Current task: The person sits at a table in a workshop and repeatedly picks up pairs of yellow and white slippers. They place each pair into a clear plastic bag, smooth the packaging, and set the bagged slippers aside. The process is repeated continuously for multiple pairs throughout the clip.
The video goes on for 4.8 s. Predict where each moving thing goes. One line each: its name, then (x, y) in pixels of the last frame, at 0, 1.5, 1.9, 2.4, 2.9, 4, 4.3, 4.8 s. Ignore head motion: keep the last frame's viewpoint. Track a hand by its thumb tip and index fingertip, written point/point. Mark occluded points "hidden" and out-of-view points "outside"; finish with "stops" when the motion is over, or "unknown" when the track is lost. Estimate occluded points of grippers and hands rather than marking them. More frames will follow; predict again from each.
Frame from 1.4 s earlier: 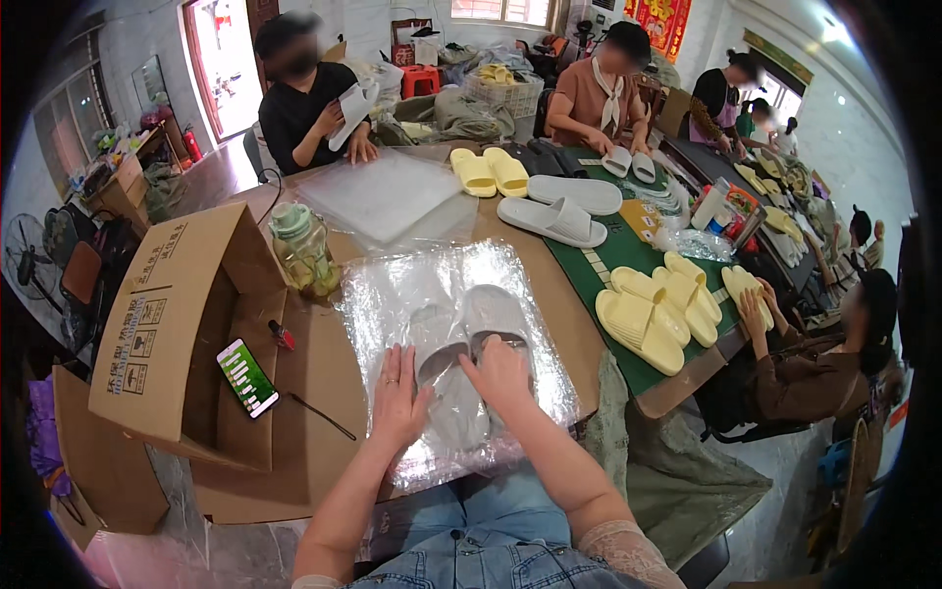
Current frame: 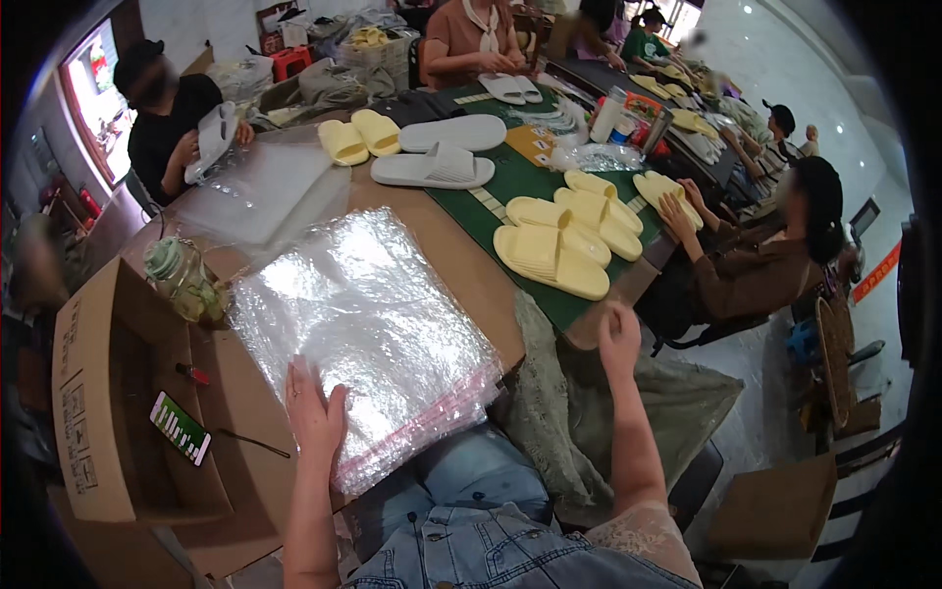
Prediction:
pair of yellow slippers: (552, 250) (419, 314) (494, 325) (500, 435) (444, 408) (368, 335) stops
left hand: (340, 389)/(301, 360) (354, 383)/(325, 356) (406, 441)/(382, 381) (373, 396)/(375, 374) (421, 418)/(430, 382) (377, 439)/(366, 408) (299, 443)/(285, 419) (296, 440)/(285, 424)
right hand: (603, 319)/(612, 304) (423, 293)/(432, 292) (502, 305)/(497, 302) (517, 431)/(501, 406) (442, 411)/(450, 397) (425, 398)/(417, 382) (483, 436)/(480, 427) (487, 422)/(498, 420)

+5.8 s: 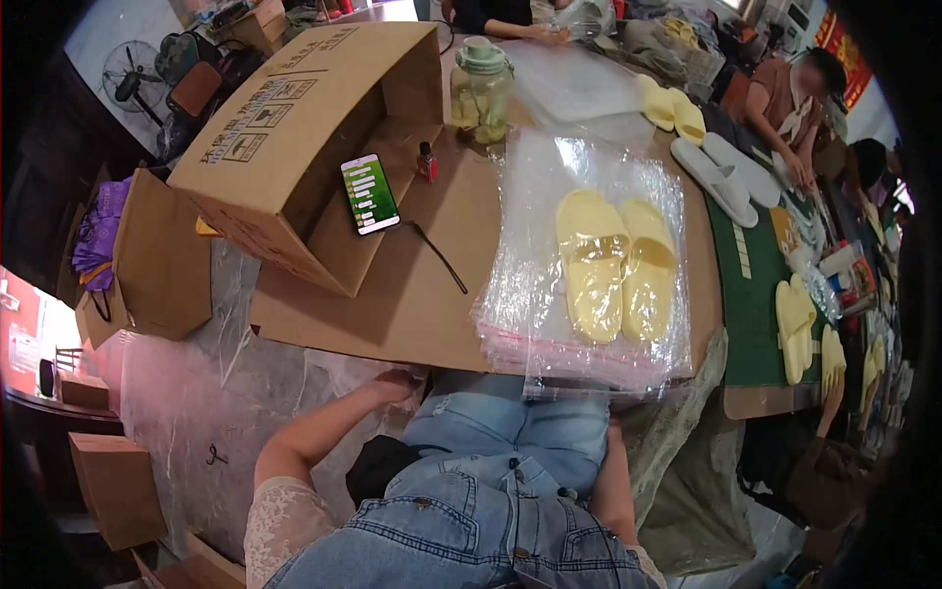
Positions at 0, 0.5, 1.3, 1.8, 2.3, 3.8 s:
pair of yellow slippers: (615, 267) (615, 267) (615, 267) (615, 267) (597, 256) (742, 488)
clear plastic bag: (592, 265) (592, 265) (592, 265) (586, 267) (578, 250) (733, 488)
left hand: (414, 391)/(410, 388) (408, 401)/(405, 400) (417, 397)/(415, 388) (545, 303)/(548, 288) (546, 261)/(535, 223) (535, 253)/(529, 230)
right hand: (588, 421)/(598, 419) (581, 424)/(591, 422) (590, 404)/(596, 400) (683, 341)/(679, 341) (594, 244)/(611, 251) (750, 483)/(747, 484)

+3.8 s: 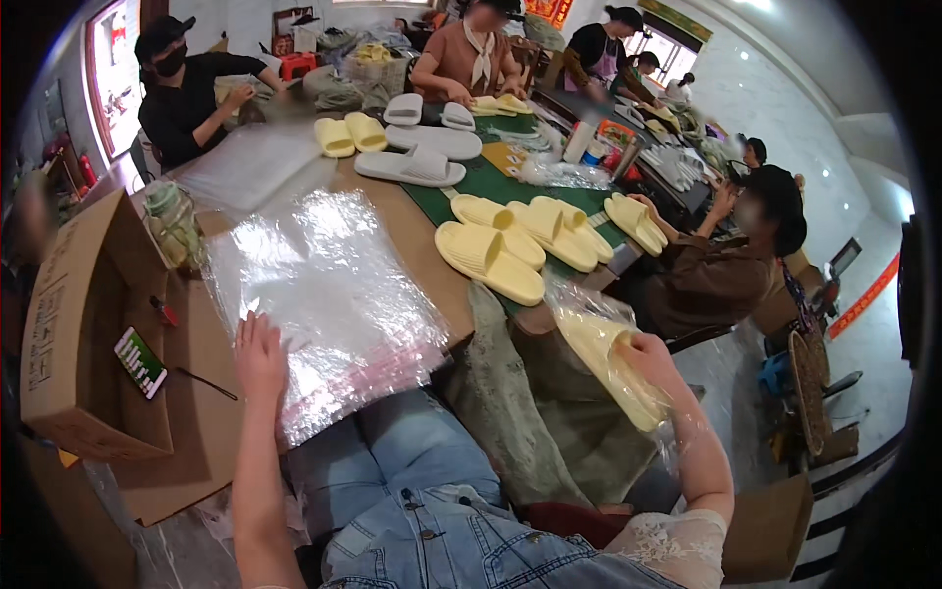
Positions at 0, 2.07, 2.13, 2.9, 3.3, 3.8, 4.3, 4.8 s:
pair of yellow slippers: (490, 247) (366, 290) (368, 294) (415, 372) (411, 345) (362, 330) (341, 321) (353, 303)
left hand: (273, 332)/(261, 317) (335, 379)/(325, 343) (352, 396)/(337, 351) (333, 319)/(333, 298) (354, 332)/(362, 303) (364, 354)/(378, 321) (335, 356)/(316, 304) (315, 347)/(291, 315)
right hand: (615, 354)/(615, 357) (366, 272)/(373, 266) (368, 278)/(374, 273) (416, 366)/(414, 355) (393, 342)/(405, 333) (342, 323)/(340, 314) (334, 314)/(341, 307) (352, 294)/(367, 288)

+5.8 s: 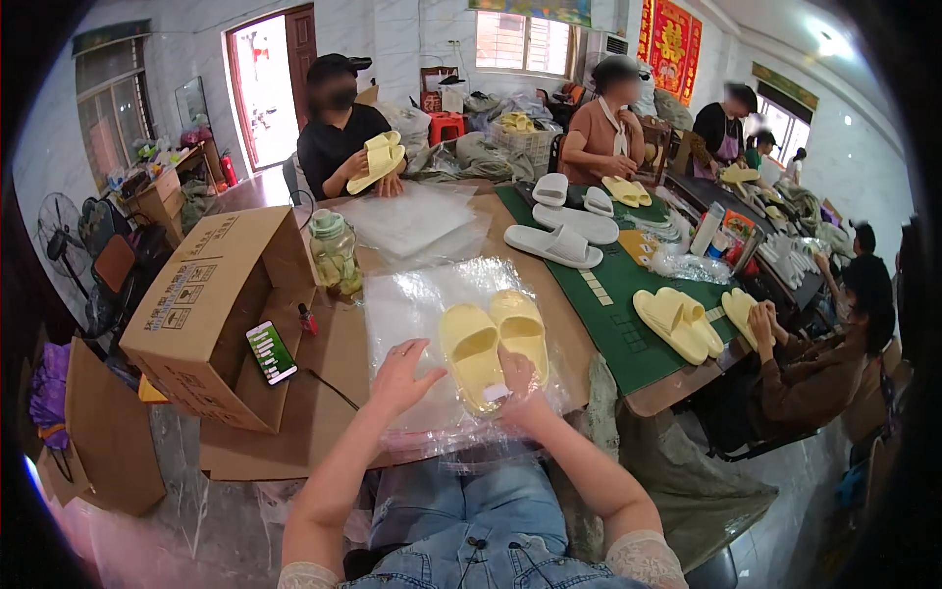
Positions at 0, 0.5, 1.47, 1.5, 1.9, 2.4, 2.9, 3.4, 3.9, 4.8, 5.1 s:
pair of yellow slippers: (495, 349) (491, 354) (480, 347) (480, 348) (480, 356) (634, 466) (633, 467) hidden hidden hidden hidden
pair of yellow slippers: (677, 324) (677, 324) (677, 324) (677, 324) (677, 324) (677, 324) (677, 324) (675, 324) (620, 348) (524, 444) (521, 436)
clear plastic bag: (465, 359) (471, 359) (466, 352) (466, 351) (466, 357) (645, 477) (633, 470) hidden hidden hidden hidden
left hand: (439, 373)/(423, 341) (436, 381)/(419, 351) (428, 379)/(416, 354) (428, 380)/(416, 354) (421, 377)/(412, 353) (423, 380)/(413, 354) (419, 381)/(410, 353) (420, 391)/(411, 361) (441, 397)/(420, 359) (455, 386)/(463, 369) (449, 380)/(458, 366)
right hand: (485, 391)/(497, 355) (507, 351)/(523, 349) (476, 343)/(487, 341) (476, 343)/(485, 341) (480, 345)/(490, 344) (640, 458)/(639, 457) (686, 398)/(696, 389) (673, 326)/(688, 319) (625, 344)/(638, 350) (534, 451)/(536, 437) (536, 427)/(544, 424)

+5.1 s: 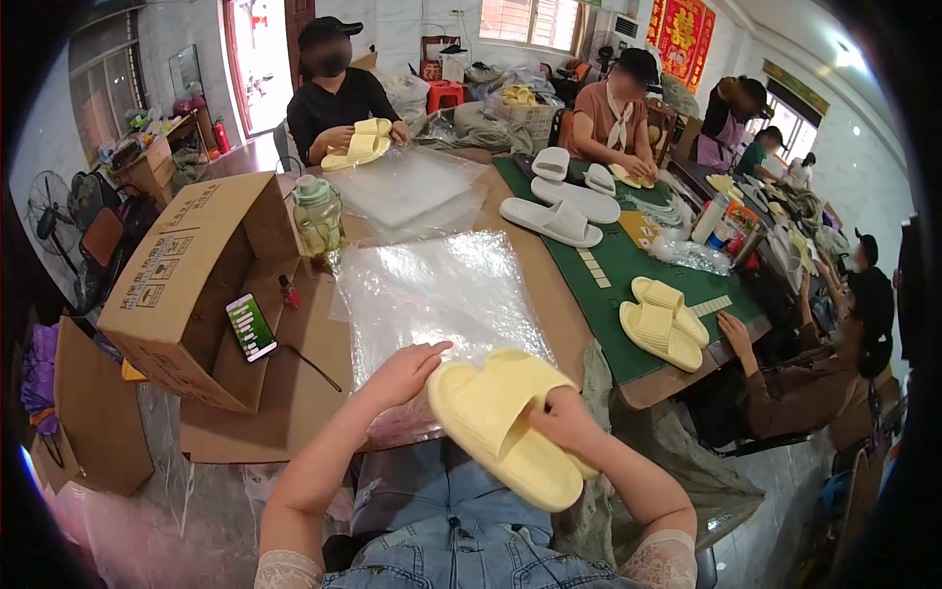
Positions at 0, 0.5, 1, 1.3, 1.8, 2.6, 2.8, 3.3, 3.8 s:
pair of yellow slippers: (511, 424) (506, 437) (510, 443) (524, 410) (484, 399) (449, 340) (434, 349) (455, 330) (455, 331)
left hand: (438, 359)/(448, 345) (437, 352)/(443, 334) (447, 359)/(446, 348) (446, 366)/(450, 348) (486, 390)/(504, 364) (446, 360)/(461, 334) (446, 364)/(457, 337) (460, 394)/(470, 355) (375, 368)/(341, 347)
right hand: (527, 414)/(535, 411) (504, 447)/(522, 444) (508, 454)/(524, 447) (519, 413)/(537, 413) (477, 404)/(494, 400) (446, 327)/(461, 327) (434, 346)/(440, 341) (455, 328)/(469, 320) (552, 349)/(561, 350)

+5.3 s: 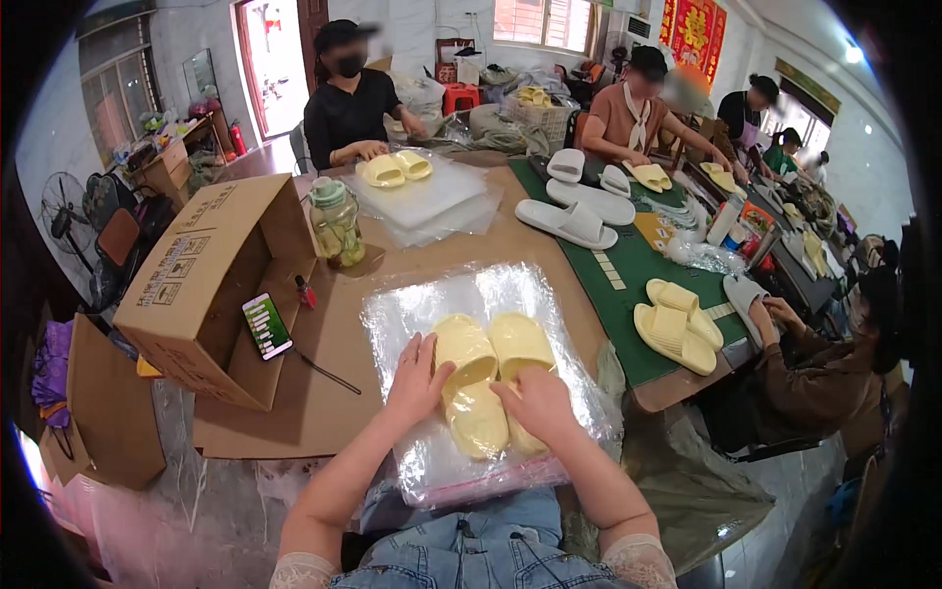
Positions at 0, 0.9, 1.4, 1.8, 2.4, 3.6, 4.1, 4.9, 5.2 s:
pair of yellow slippers: (496, 383) (509, 390) (527, 382) (525, 381) (492, 366) (480, 344) (478, 350) (490, 346) (494, 351)
clear plastic bag: (489, 377) (489, 375) (509, 375) (508, 376) (488, 370) stops
left hand: (449, 368)/(429, 334) (450, 363)/(432, 334) (453, 365)/(437, 339) (454, 369)/(439, 351) (480, 460)/(452, 427) (428, 411)/(418, 398) (436, 358)/(426, 329) (436, 361)/(431, 336) (432, 360)/(428, 337)
right hand: (497, 388)/(516, 376) (567, 360)/(586, 341) (601, 339)/(607, 338) (573, 462)/(578, 448) (489, 357)/(502, 363) (480, 390)/(494, 366) (485, 345)/(503, 353) (479, 337)/(502, 345) (494, 339)/(505, 346)

